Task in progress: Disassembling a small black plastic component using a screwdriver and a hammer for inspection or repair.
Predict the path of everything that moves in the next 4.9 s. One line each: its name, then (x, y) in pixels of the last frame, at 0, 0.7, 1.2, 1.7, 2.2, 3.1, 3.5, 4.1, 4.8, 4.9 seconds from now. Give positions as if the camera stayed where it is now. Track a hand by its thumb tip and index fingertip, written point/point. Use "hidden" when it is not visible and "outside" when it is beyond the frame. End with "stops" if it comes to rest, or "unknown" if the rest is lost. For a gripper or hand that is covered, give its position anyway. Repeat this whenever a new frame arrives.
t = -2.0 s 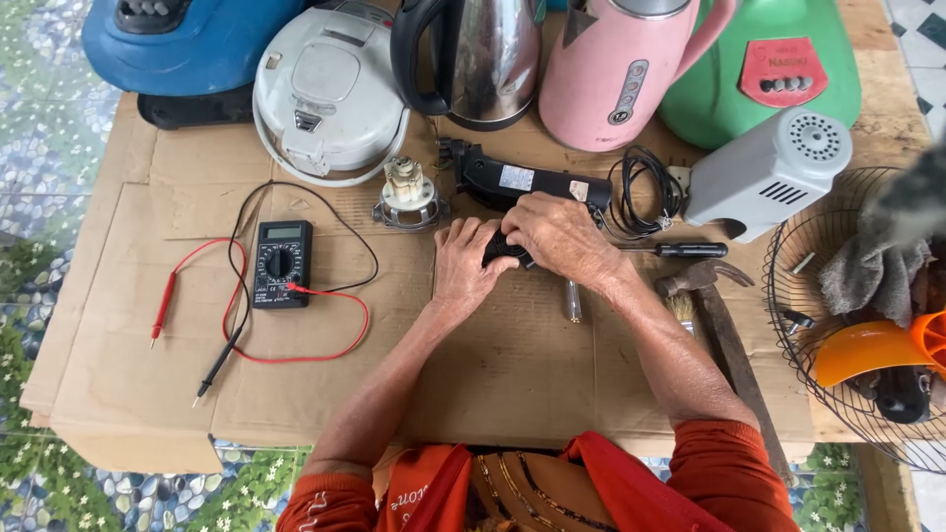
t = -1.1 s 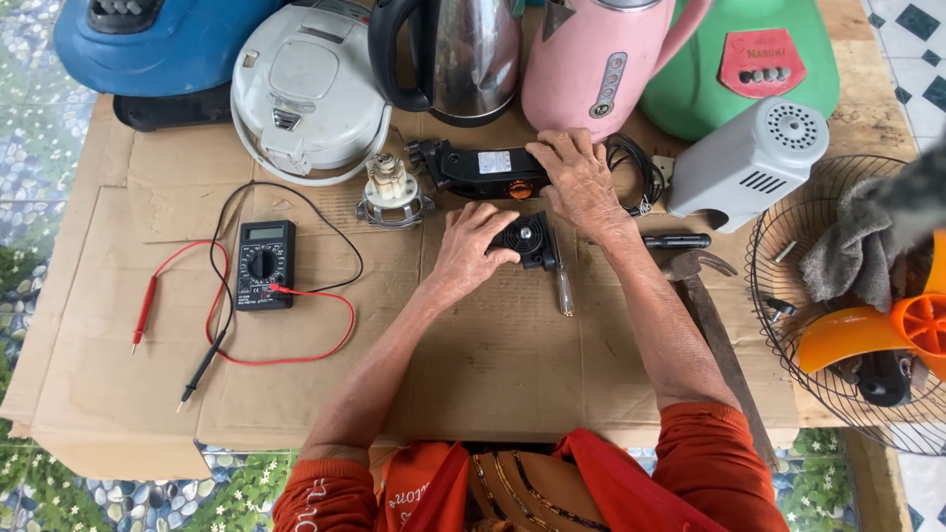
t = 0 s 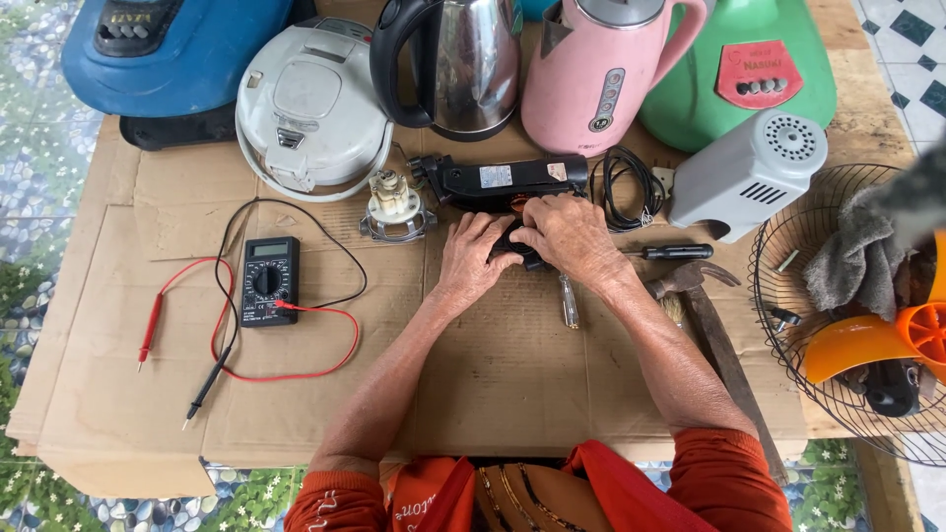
right hand: (515, 236)/(533, 227) (512, 244)/(522, 223) (518, 237)/(526, 235) (517, 238)/(532, 228) (530, 251)/(530, 245) (515, 256)/(531, 225) (524, 244)/(523, 242) (516, 241)/(520, 236) (528, 251)/(532, 244) (523, 245)/(533, 242)

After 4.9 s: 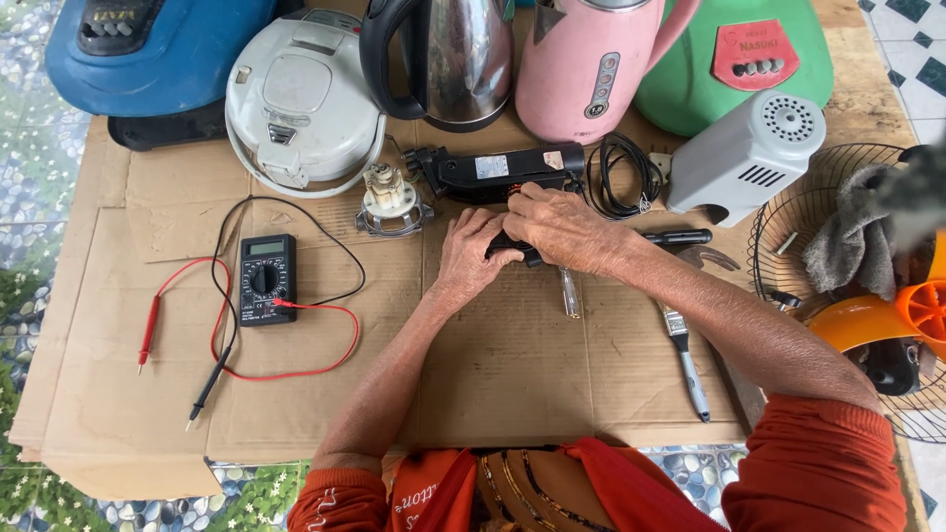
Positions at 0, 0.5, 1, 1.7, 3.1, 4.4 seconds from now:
right hand: (520, 236)/(530, 233) (529, 237)/(525, 228) (510, 238)/(522, 223) (514, 238)/(527, 223) (515, 238)/(526, 222) (509, 262)/(525, 239)

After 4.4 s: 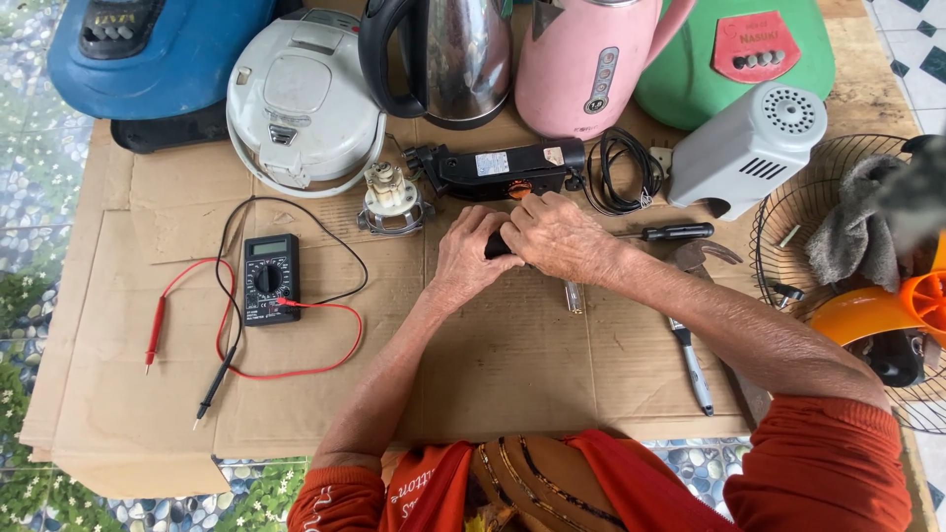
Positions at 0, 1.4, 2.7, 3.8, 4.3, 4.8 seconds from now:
small black plastic bracket with bolt: (501, 244) (493, 243) (473, 247) (478, 245) (500, 259) (509, 270)
left hand: (527, 261)/(509, 224) (516, 270)/(471, 226) (491, 273)/(444, 227) (494, 271)/(448, 229) (504, 286)/(472, 228) (503, 298)/(493, 236)
right hand: (511, 258)/(527, 234) (534, 275)/(530, 299) (521, 268)/(541, 274) (523, 268)/(546, 277) (524, 272)/(535, 261) (558, 274)/(560, 262)

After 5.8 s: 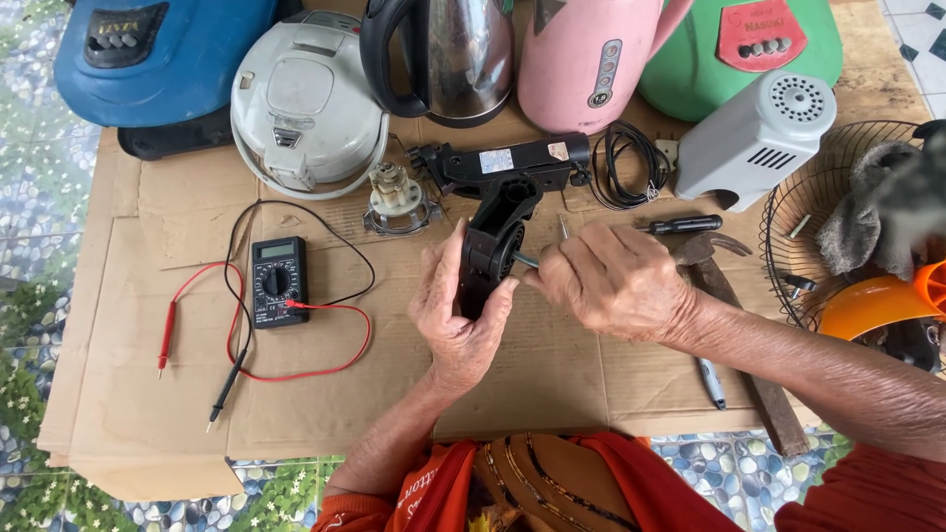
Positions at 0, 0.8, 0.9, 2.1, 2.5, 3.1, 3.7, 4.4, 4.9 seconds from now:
right hand: (547, 265)/(566, 264) (549, 263)/(552, 256) (535, 267)/(555, 255) (539, 230)/(543, 296) (530, 260)/(552, 247) (536, 234)/(539, 290) (529, 241)/(546, 281) (549, 241)/(559, 240) (532, 268)/(560, 254)

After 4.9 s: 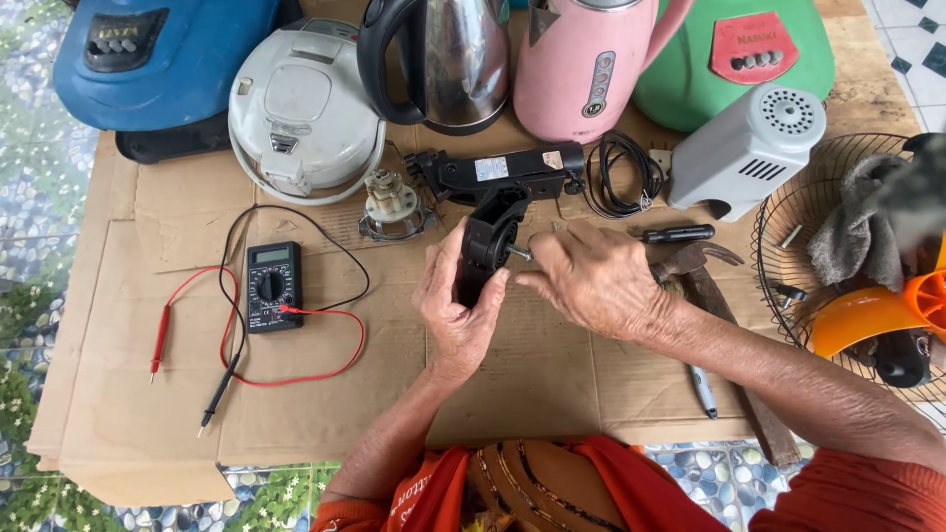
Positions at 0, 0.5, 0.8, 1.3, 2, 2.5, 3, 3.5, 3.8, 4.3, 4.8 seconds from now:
clear-handled screwdriver: (557, 233) (557, 233) (557, 233) (557, 233) (557, 233) (557, 233) (557, 233) (561, 245) (564, 251) (566, 259) (611, 220)
left hand: (502, 266)/(463, 223) (514, 272)/(476, 234) (504, 269)/(467, 224) (518, 267)/(477, 228) (509, 267)/(468, 224) (505, 266)/(467, 221) (506, 268)/(473, 229) (509, 270)/(473, 222) (512, 259)/(477, 219) (494, 241)/(478, 208) (499, 243)/(485, 208)
right hand: (526, 275)/(554, 262) (540, 246)/(549, 298) (528, 275)/(541, 253) (539, 238)/(539, 284) (529, 268)/(548, 257) (528, 277)/(551, 248) (532, 251)/(536, 291) (530, 257)/(541, 252) (530, 234)/(544, 267) (585, 302)/(558, 292) (601, 228)/(611, 200)

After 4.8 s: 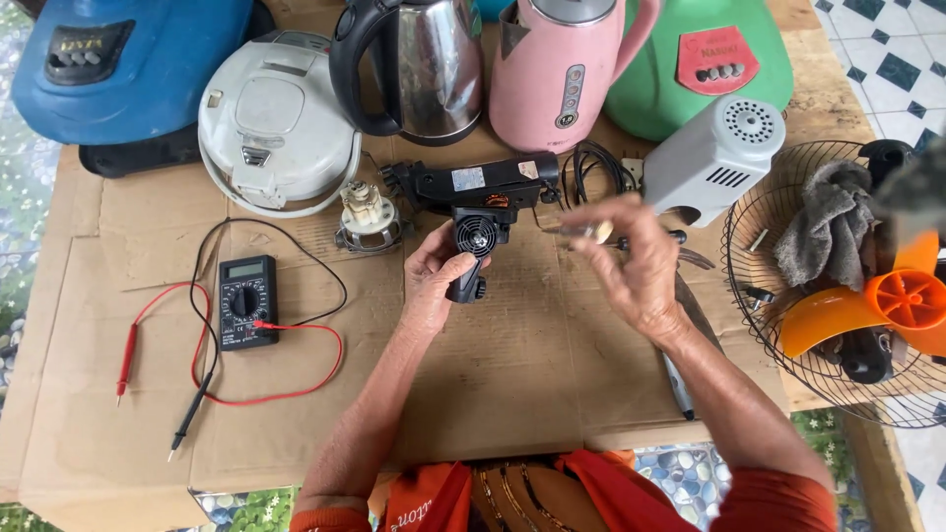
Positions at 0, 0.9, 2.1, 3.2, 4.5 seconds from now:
small black plastic bracket with bolt: (476, 248) (478, 254) (512, 239) (510, 240) (518, 239)
clear-handled screwdriver: (582, 231) (510, 204) (528, 187) (513, 199) (509, 202)
left hand: (475, 253)/(461, 218) (472, 260)/(467, 228) (506, 259)/(498, 219) (504, 260)/(496, 221) (526, 208)/(514, 207)
right hand: (574, 238)/(583, 210) (495, 209)/(512, 172) (516, 190)/(518, 155) (505, 205)/(496, 174) (507, 194)/(491, 173)

